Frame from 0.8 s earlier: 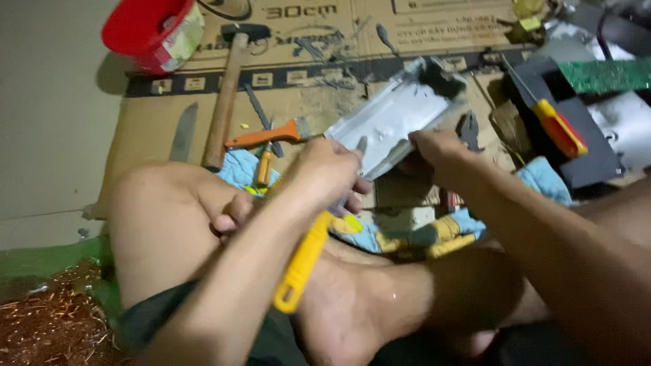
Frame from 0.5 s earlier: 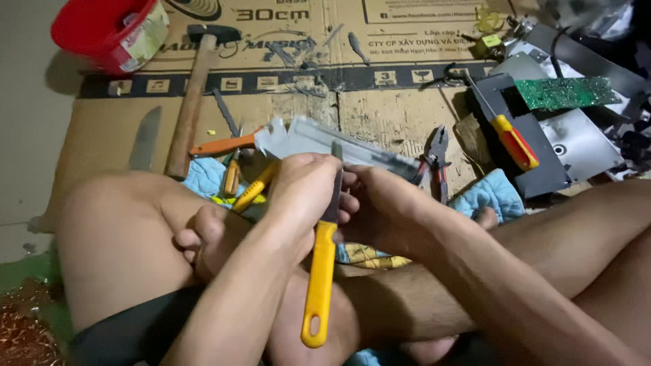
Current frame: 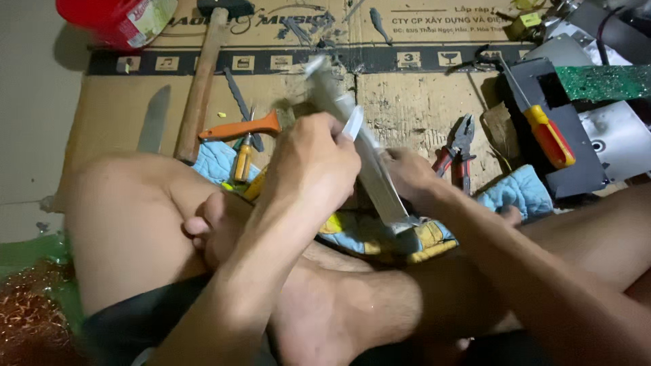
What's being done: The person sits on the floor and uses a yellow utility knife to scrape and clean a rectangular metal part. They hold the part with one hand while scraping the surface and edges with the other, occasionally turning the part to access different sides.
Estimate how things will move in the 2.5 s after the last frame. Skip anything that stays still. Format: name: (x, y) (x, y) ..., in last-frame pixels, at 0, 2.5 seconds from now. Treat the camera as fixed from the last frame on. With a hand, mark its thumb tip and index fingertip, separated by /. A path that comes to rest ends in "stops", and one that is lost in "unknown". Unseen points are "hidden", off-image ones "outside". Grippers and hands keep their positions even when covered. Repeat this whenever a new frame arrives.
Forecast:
rectangular grey metal part: (364, 153) (344, 128)

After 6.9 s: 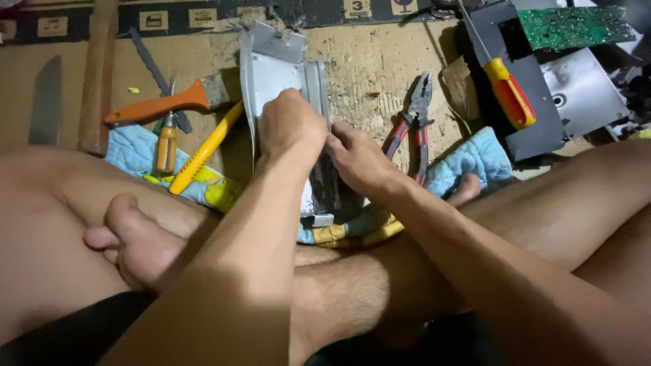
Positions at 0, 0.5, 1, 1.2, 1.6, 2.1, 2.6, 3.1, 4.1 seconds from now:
rectangular grey metal part: (288, 89) (290, 82) (287, 81) (290, 73) (289, 75) (291, 74) (304, 144) (315, 164) (326, 148)
yellow-handled knife: hidden hidden hidden hidden hidden (312, 187) (321, 180) (330, 174) (309, 173)
right hand: (325, 133)/(326, 149) (323, 137)/(325, 149) (321, 135)/(330, 151) (329, 131)/(330, 149) (324, 132)/(328, 146) (329, 140)/(327, 142) (334, 144)/(333, 141) (328, 146)/(340, 157) (335, 140)/(336, 154)

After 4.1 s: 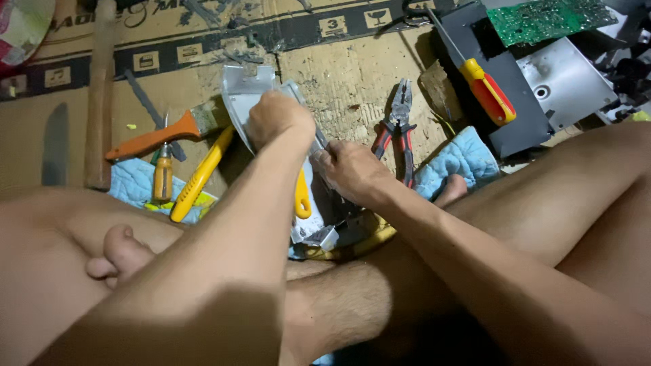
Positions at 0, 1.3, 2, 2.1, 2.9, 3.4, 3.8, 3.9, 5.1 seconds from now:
rectangular grey metal part: (313, 163) (291, 178) (280, 173) (280, 173) (281, 169) (284, 164) (286, 175) (285, 175) (280, 162)
yellow-handled knife: (301, 188) (225, 190) (118, 148) (118, 147) (115, 146) (126, 115) (150, 135) (151, 133) (108, 97)
left hand: (281, 106)/(285, 111) (234, 121)/(246, 134) (207, 119)/(203, 126) (209, 121)/(205, 129) (216, 125)/(210, 140) (232, 120)/(221, 143) (244, 132)/(242, 146) (249, 139)/(245, 152) (226, 127)/(215, 136)
right hand: (320, 154)/(324, 167) (307, 150)/(318, 168) (301, 154)/(316, 169) stops

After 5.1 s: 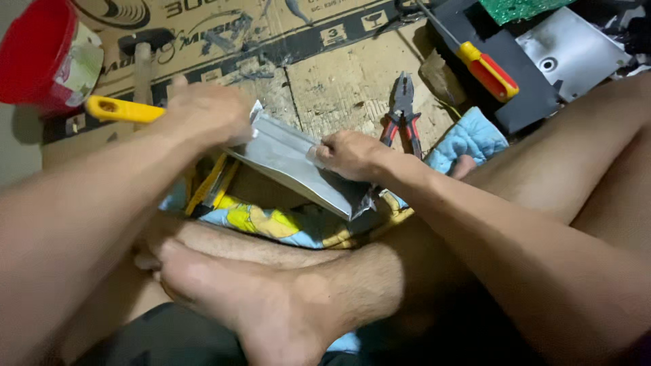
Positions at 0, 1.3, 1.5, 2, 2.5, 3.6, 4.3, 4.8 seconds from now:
rectangular grey metal part: (295, 160) (313, 161) (317, 106) (319, 91) (358, 81) (349, 99) (343, 110) (348, 83)
yellow-handled knife: (148, 113) (189, 158) (185, 179) (180, 222) (199, 217) (195, 197) (298, 155) (304, 156)
left hand: (243, 130)/(236, 140) (300, 129)/(288, 146) (293, 128)/(284, 144) (278, 178)/(276, 183) (278, 163)/(272, 166) (271, 174)/(281, 170) (286, 170)/(280, 179) (291, 171)/(295, 171)
right hand: (316, 151)/(335, 165) (330, 139)/(332, 139) (314, 159)/(315, 141) (321, 135)/(326, 142) (334, 135)/(347, 136) (364, 87)/(387, 122) (348, 132)/(331, 142) (340, 118)/(342, 135)

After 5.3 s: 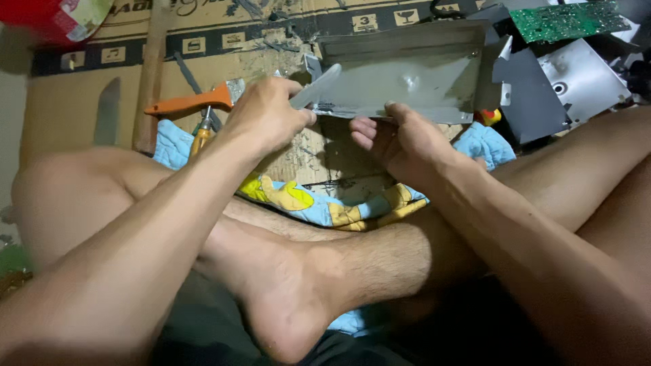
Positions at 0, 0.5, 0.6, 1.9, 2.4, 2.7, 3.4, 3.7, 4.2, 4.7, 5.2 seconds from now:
rectangular grey metal part: (399, 73) (400, 70) (401, 68) (406, 64) (404, 68) (391, 65) (393, 67) (392, 64) (404, 89) (378, 95) (361, 136)
yellow-handled knife: (310, 91) (325, 100) (326, 102) (339, 114) (309, 125) (332, 119) (324, 129) (316, 131) (291, 108) (262, 142) (262, 142)
left hand: (310, 125)/(310, 118) (320, 119)/(322, 111) (323, 119)/(324, 113) (317, 144)/(312, 133) (291, 158)/(284, 150) (311, 152)/(308, 147) (301, 158)/(299, 150) (292, 160)/(294, 151) (278, 118)/(268, 126) (214, 137)/(197, 134) (276, 129)/(274, 142)
right hand: (390, 105)/(375, 119) (388, 105)/(375, 118) (388, 105)/(377, 117) (385, 100)/(372, 119) (389, 103)/(380, 121) (381, 106)/(376, 123) (377, 108)/(364, 126) (379, 108)/(364, 124) (400, 95)/(372, 123) (397, 88)/(409, 82) (393, 126)/(402, 123)

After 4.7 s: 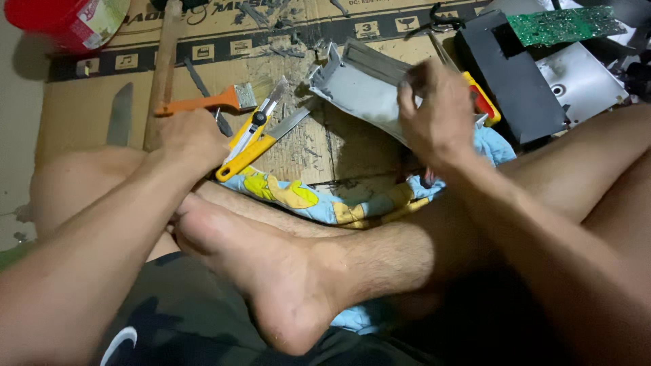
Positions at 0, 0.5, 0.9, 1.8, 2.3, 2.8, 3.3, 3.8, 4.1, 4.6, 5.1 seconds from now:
rectangular grey metal part: (381, 97) (365, 137) (359, 138) (379, 114) (375, 112) (378, 111) (380, 109) (380, 104) (375, 109) (378, 111) (380, 113)
left hand: (222, 138)/(206, 135) (283, 127)/(281, 140) (310, 159)/(314, 160) (338, 134)/(342, 111) (341, 128)/(346, 117) (348, 114)/(354, 105) (353, 119)/(345, 92) (351, 104)/(348, 87) (347, 101)/(346, 87) (348, 111)/(344, 92) (335, 106)/(333, 88)
right hand: (399, 90)/(411, 84) (396, 128)/(405, 125) (381, 135)/(387, 123) (417, 135)/(405, 75) (408, 137)/(400, 72) (406, 131)/(403, 70) (409, 137)/(408, 72) (411, 131)/(404, 71) stops

